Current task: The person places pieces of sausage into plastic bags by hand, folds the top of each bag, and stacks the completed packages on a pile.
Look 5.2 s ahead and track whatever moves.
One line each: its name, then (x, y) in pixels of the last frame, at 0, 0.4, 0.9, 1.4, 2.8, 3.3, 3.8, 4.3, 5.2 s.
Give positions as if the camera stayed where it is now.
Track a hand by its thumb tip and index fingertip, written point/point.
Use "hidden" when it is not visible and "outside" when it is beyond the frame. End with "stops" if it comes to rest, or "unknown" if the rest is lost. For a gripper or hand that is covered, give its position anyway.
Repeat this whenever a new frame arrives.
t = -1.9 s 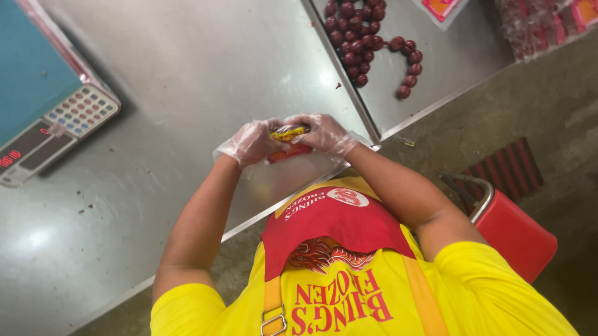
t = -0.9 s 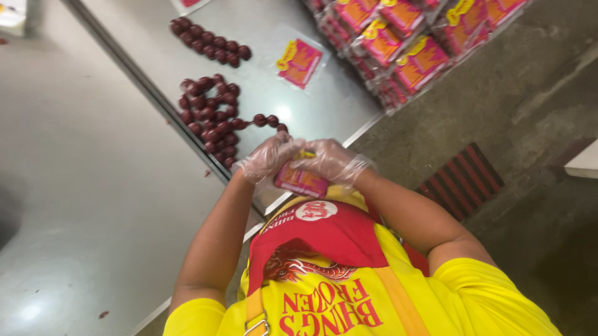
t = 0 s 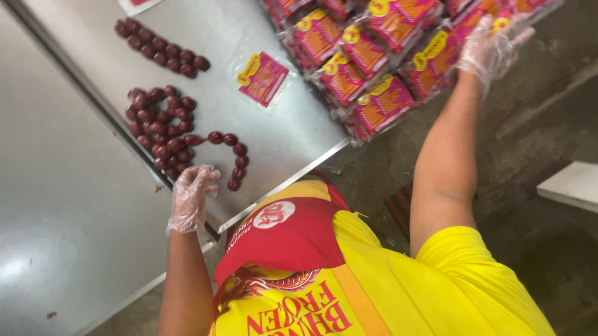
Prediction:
filled sausage package with pink label: (488, 22) (399, 54) stops
plastic bag with pink and yellow label: (261, 77) (261, 77) (261, 77) (261, 77) (261, 77) (261, 77) (261, 77) (226, 93) (183, 114)
string of red sausage links: (222, 147) (222, 147) (210, 146) (227, 179) (202, 207) (197, 185) (200, 179) (204, 185) (204, 185)
left hand: (206, 169)/(209, 168) (201, 140)/(200, 134) (218, 137)/(220, 133) (233, 208)/(238, 202) (213, 217)/(201, 185) (213, 173)/(193, 154) (225, 181)/(192, 159) (212, 180)/(182, 162) (202, 165)/(173, 150)

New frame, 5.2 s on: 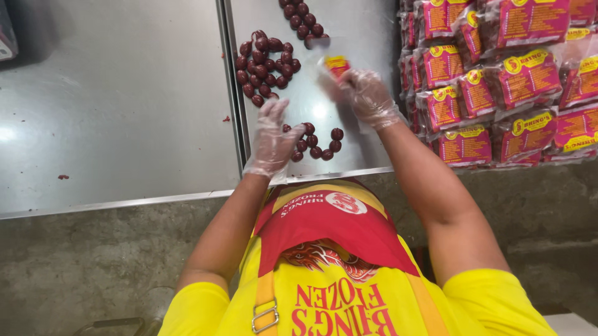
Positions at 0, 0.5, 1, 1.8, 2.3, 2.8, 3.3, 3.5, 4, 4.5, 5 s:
plastic bag with pink and yellow label: (336, 73) (284, 80) (289, 103) (296, 86) (276, 163) (278, 143) (297, 124) (297, 124) (276, 141) (274, 133) (275, 117)
string of red sausage links: (314, 143) (314, 143) (314, 143) (314, 143) (314, 143) (314, 143) (314, 143) (314, 143) (300, 162) (292, 158) (287, 146)
left hand: (306, 126)/(288, 97) (295, 85)/(296, 90) (287, 103)/(270, 65) (286, 99)/(293, 94) (292, 160)/(291, 164) (285, 144)/(282, 147) (302, 131)/(301, 119) (304, 130)/(296, 119) (296, 160)/(291, 138) (291, 146)/(283, 132) (287, 133)/(279, 119)
right hand: (345, 79)/(344, 81) (328, 94)/(331, 70) (307, 103)/(311, 113) (338, 107)/(342, 107) (316, 163)/(316, 164) (302, 140)/(313, 143) (325, 130)/(329, 124) (334, 148)/(333, 139) (311, 160)/(312, 149) (305, 139)/(311, 145) (287, 147)/(305, 140)

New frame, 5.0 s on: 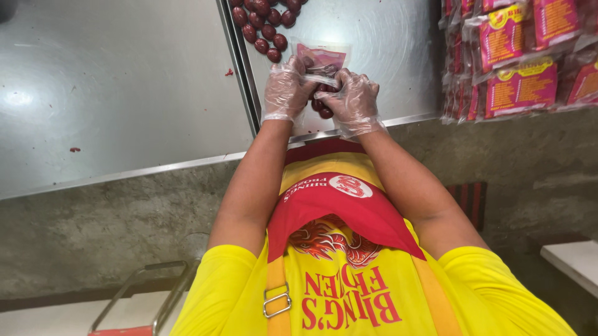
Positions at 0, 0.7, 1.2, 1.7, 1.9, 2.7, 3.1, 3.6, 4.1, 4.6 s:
plastic bag with pink and yellow label: (320, 63) (318, 62) (316, 68) (307, 72) (308, 71) (314, 66) (317, 68) (317, 105) (307, 105) (292, 109)
string of red sausage links: (323, 97) (298, 70) (281, 57) (276, 41) (279, 32) (297, 32) (289, 51) (281, 147) (291, 153) hidden
left hand: (317, 80)/(306, 64) (314, 77)/(307, 64) (300, 110)/(317, 72) (297, 107)/(311, 80) (300, 100)/(312, 75) (299, 87)/(303, 73) (300, 88)/(305, 79) (292, 100)/(299, 96) (302, 115)/(302, 92) (277, 110)/(274, 105)
right hand: (317, 98)/(337, 88) (320, 97)/(340, 88) (321, 88)/(341, 82) (314, 118)/(308, 88) (309, 108)/(310, 82) (315, 102)/(325, 92) (322, 94)/(326, 91) (340, 99)/(335, 96) (328, 121)/(336, 82) (304, 103)/(303, 97)

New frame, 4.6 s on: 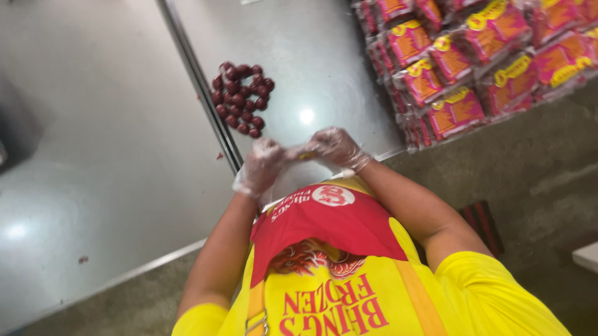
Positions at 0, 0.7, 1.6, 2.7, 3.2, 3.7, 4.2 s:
plastic bag with pink and yellow label: (301, 153) (276, 140) (549, 60) hidden hidden hidden hidden
string of red sausage links: (243, 98) (243, 98) (243, 98) (295, 78) (312, 140) (301, 157) (298, 155)
left hand: (288, 157)/(285, 153) (268, 140)/(270, 137) (476, 122)/(477, 67) (289, 75)/(277, 68) (307, 158)/(311, 159) (312, 174)/(308, 158) (317, 172)/(310, 157)
right hand: (310, 146)/(308, 142) (294, 137)/(293, 127) (591, 51)/(565, 37) unknown

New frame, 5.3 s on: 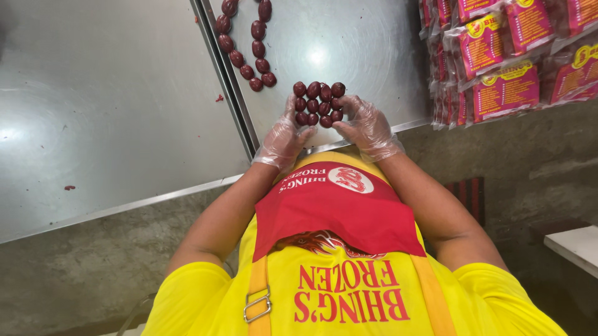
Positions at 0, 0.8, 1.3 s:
right hand: (332, 126)/(337, 102) (342, 125)/(350, 86) (345, 123)/(352, 87)

